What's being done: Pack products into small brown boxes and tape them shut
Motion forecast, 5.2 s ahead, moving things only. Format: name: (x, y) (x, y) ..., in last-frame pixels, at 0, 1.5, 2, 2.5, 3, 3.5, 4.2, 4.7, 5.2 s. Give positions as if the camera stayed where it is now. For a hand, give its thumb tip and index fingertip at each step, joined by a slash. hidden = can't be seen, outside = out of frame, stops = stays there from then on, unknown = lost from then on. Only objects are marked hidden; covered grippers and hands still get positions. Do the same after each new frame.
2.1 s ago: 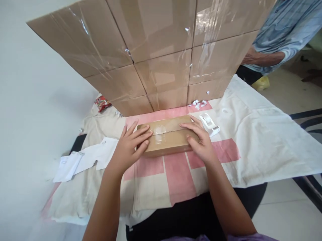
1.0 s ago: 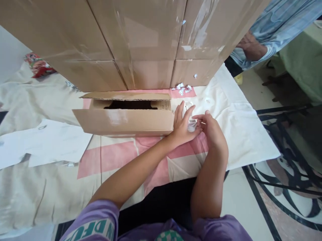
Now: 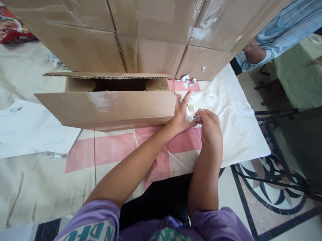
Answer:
small brown cardboard box: (115, 104) (115, 104) (115, 104) (115, 104) (115, 104) (115, 104) (115, 104) (130, 101) (127, 100)
piece of clear tape: hidden hidden hidden hidden (199, 119) (220, 117) (236, 99) hidden (108, 85)
left hand: (200, 119)/(191, 93) (194, 113)/(186, 93) (193, 114)/(184, 91) (191, 117)/(183, 93) (191, 118)/(185, 94) (218, 110)/(225, 102) unknown
right hand: (198, 109)/(197, 118) (196, 114)/(205, 128) (195, 114)/(204, 128) (193, 118)/(204, 128) (195, 123)/(203, 132) (213, 122)/(219, 127) (194, 115)/(198, 115) (172, 82)/(172, 88) (157, 97)/(147, 86)

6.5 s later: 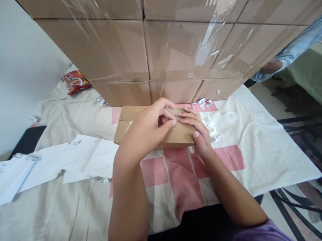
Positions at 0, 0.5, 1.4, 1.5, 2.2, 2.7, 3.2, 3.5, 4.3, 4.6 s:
piece of clear tape: (174, 115) (175, 119) (178, 120) (176, 121) (175, 121) (173, 121) (172, 124) stops
left hand: (173, 121)/(176, 113) (174, 119)/(171, 113) (172, 124)/(174, 114) (172, 124)/(175, 114) (171, 118)/(173, 107) (169, 117)/(173, 102) (169, 126)/(175, 111) (170, 124)/(176, 112) (168, 113)/(168, 109) (168, 113)/(168, 109)
right hand: (193, 133)/(179, 123) (193, 134)/(179, 124) (192, 135)/(178, 125) (192, 135)/(177, 125) (190, 136)/(178, 125) (190, 136)/(177, 126) (222, 115)/(210, 105) (225, 107)/(222, 104) (206, 102)/(205, 102) (207, 101)/(207, 101)

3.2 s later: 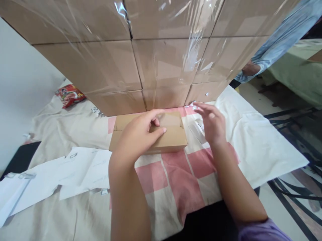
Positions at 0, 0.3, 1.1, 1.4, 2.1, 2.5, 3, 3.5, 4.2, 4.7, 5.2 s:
small brown cardboard box: (150, 133) (149, 134) (149, 134) (149, 134) (153, 130) (161, 130) stops
small white paper label: hidden hidden (196, 107) (196, 106) (184, 130) (182, 133) (182, 133) (181, 131) (180, 128) (179, 130) (179, 130)
left hand: (163, 129)/(167, 115) (163, 127)/(167, 116) (161, 117)/(161, 113) (161, 117)/(161, 114) (159, 109)/(159, 106) (159, 109)/(159, 106) (159, 110)/(159, 107) stops
right hand: (209, 115)/(198, 107) (215, 107)/(212, 105) (197, 104)/(196, 104) (198, 103)/(198, 103) (187, 130)/(188, 125) (182, 134)/(182, 126) (182, 133)/(181, 125) (178, 133)/(180, 123) (178, 129)/(181, 122) (180, 133)/(179, 129) (178, 131)/(178, 131)

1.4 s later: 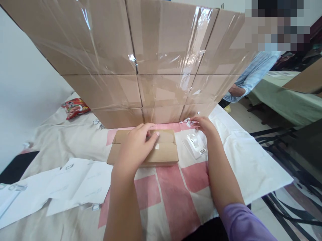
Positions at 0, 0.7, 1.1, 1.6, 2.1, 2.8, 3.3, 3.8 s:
small brown cardboard box: (145, 148) (149, 144) (156, 144) stops
small white paper label: (189, 123) (176, 145) (175, 147) (175, 147) (174, 145) (173, 142) (173, 144) (172, 145)
left hand: (156, 133)/(156, 130) (155, 126)/(155, 123) stops
right hand: (190, 120)/(190, 120) (179, 144)/(180, 140) (175, 149)/(175, 141) (175, 147)/(175, 140) (172, 147)/(174, 138) (172, 144)/(174, 137) (173, 147)/(173, 143) (171, 146)/(172, 145)

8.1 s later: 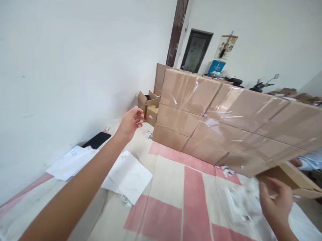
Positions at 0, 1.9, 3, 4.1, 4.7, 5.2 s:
small brown cardboard box: hidden (184, 191) (186, 214) (191, 209) (197, 216) (192, 200)
red snack packet: hidden (168, 233) (164, 194) (185, 180) stops
left hand: (131, 110)/(138, 117) outside/(172, 239) outside/(162, 234) (166, 189)/(156, 157) outside/(201, 211) (188, 217)/(196, 198)

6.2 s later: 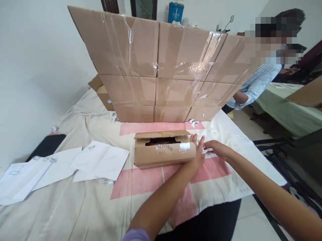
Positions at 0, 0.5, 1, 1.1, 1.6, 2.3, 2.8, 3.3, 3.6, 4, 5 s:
small brown cardboard box: (164, 150) (164, 150) (164, 150) (164, 150) (164, 150) (164, 150) (164, 150) (164, 150) (157, 148) (159, 148) (159, 145)
piece of clear tape: hidden (209, 150) (206, 155) (207, 156) (221, 161) (108, 103) (102, 107) (98, 109) (126, 128) (154, 146) (142, 143)
left hand: (205, 153)/(202, 136) (205, 153)/(202, 134) (204, 152)/(202, 134) (203, 153)/(202, 134) (229, 164)/(225, 157) (91, 92)/(94, 92) (112, 93)/(104, 90) (98, 105)/(97, 103) (126, 121)/(104, 97) (154, 137)/(157, 121) (144, 142)/(147, 127)
right hand: (202, 144)/(204, 147) (210, 150)/(212, 153) (206, 153)/(210, 158) (209, 155)/(212, 160) (224, 162)/(220, 162) (222, 115)/(229, 113) (219, 95)/(224, 93) (213, 112)/(217, 108) (176, 142)/(174, 129) (179, 139)/(173, 134) (180, 140)/(173, 141)

